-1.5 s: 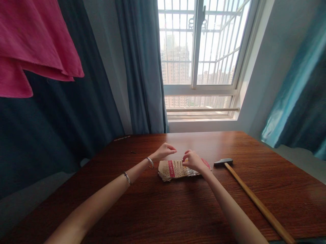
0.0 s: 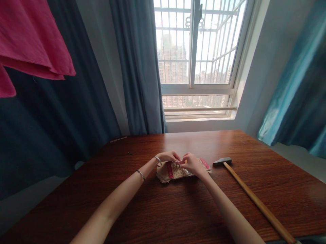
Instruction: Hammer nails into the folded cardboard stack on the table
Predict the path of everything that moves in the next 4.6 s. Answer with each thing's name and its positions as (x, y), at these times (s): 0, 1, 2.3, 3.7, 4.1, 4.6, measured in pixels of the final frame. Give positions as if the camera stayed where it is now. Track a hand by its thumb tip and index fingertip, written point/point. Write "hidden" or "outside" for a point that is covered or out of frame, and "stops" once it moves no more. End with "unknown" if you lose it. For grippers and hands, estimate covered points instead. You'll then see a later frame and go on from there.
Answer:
wooden-handled hammer: (243, 187) (243, 187) (243, 184) (207, 175) (203, 176) (202, 176)
left hand: (178, 165)/(180, 164) (174, 171)/(175, 153) (178, 166)/(178, 161) (182, 166)/(181, 165) stops
right hand: (182, 165)/(182, 165) (184, 166)/(182, 167) (236, 180)/(237, 174) (199, 168)/(198, 173) (196, 168)/(194, 171) (194, 168)/(190, 170)

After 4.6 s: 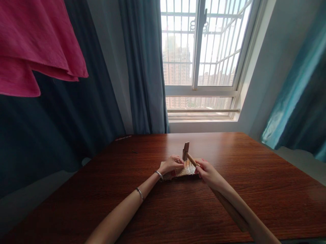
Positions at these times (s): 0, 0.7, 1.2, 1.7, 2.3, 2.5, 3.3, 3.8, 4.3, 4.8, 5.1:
left hand: (185, 166)/(184, 166) (185, 166)/(184, 166) (185, 167)/(183, 167) (185, 166)/(183, 167) (182, 166)/(182, 162) (181, 164)/(181, 163) (183, 166)/(182, 166) (183, 166)/(182, 167) (182, 166)/(181, 167) (178, 167)/(179, 156) (171, 163)/(171, 160)
right hand: (196, 167)/(192, 169) (194, 166)/(190, 168) (194, 166)/(190, 167) (195, 167)/(190, 166) (198, 165)/(194, 167) (198, 165)/(193, 165) (194, 165)/(189, 167) (193, 165)/(189, 167) (193, 165)/(188, 167) (195, 166)/(189, 161) (196, 165)/(190, 160)

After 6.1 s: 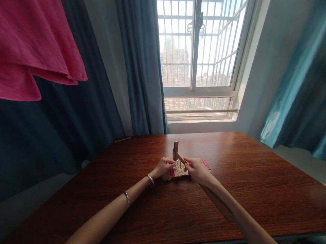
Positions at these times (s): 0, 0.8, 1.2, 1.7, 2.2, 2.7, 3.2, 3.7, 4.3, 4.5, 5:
wooden-handled hammer: (192, 173) (191, 173) (191, 173) (193, 171) (229, 170) (235, 176) (234, 178) (233, 177) (234, 178) (234, 178) (237, 182)
thin metal nail: (132, 154) (132, 154) (132, 154) (132, 154) (132, 154) (132, 154) (132, 154) (132, 154) (136, 153) (140, 152) (192, 150)
left hand: (177, 164)/(175, 167) (176, 165)/(175, 169) (176, 165)/(175, 169) (176, 165)/(175, 169) (173, 166)/(175, 163) (179, 168)/(178, 160) (158, 149)/(160, 151) (128, 151)/(126, 157) (138, 153)/(136, 154) (142, 151)/(139, 152) (190, 151)/(190, 151)
right hand: (185, 164)/(181, 166) (184, 166)/(180, 167) (185, 166)/(179, 166) (186, 164)/(181, 160) (222, 163)/(219, 157) (228, 170)/(224, 164) (228, 172)/(224, 169) (228, 174)/(225, 168) (228, 174)/(226, 167) (228, 174)/(226, 168) (195, 155)/(192, 154)

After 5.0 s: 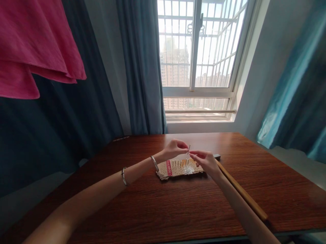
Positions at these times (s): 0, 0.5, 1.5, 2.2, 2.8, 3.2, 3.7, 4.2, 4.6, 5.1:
wooden-handled hammer: (233, 182) (233, 182) (233, 182) (233, 182) (233, 182) (233, 180) (231, 177) (218, 167) (213, 166) (211, 167)
thin metal nail: (189, 150) (193, 153) (189, 160) stops
left hand: (188, 150)/(188, 150) (192, 153)/(192, 154) (187, 159)/(188, 159) (188, 160)/(189, 160) (189, 161)/(190, 160) stops
right hand: (193, 155)/(190, 153) (193, 156)/(190, 153) (191, 160)/(189, 162) (190, 162)/(189, 164) (190, 163)/(189, 165) (213, 161)/(212, 158) (219, 165)/(219, 163) (205, 156)/(203, 157) (199, 156)/(197, 157) (198, 156)/(198, 159)

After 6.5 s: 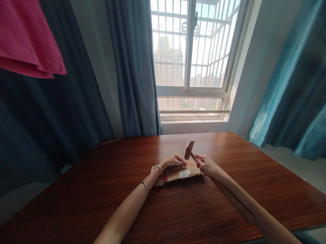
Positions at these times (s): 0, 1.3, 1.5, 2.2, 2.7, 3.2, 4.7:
wooden-handled hammer: (208, 171) (207, 171) (208, 172) (225, 180) (224, 186) (225, 189) (235, 189)
left hand: (184, 166)/(185, 166) (184, 167)/(185, 167) (184, 167)/(185, 166) (170, 164)/(175, 155) (168, 173)/(170, 164) (175, 173)/(175, 163) (171, 173)/(170, 164)
right hand: (194, 159)/(194, 163) (193, 158)/(193, 162) (194, 158)/(193, 162) (214, 166)/(209, 163) (215, 175)/(208, 169) (215, 176)/(210, 169) (223, 176)/(220, 172)

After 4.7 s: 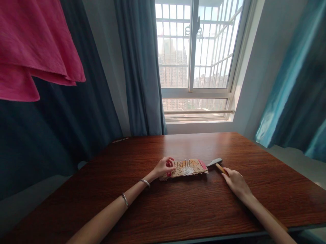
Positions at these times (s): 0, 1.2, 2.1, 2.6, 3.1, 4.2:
left hand: (175, 169)/(174, 161) (179, 167)/(179, 166) stops
right hand: (225, 174)/(223, 169) (209, 175)/(202, 169) (197, 181)/(189, 173) stops

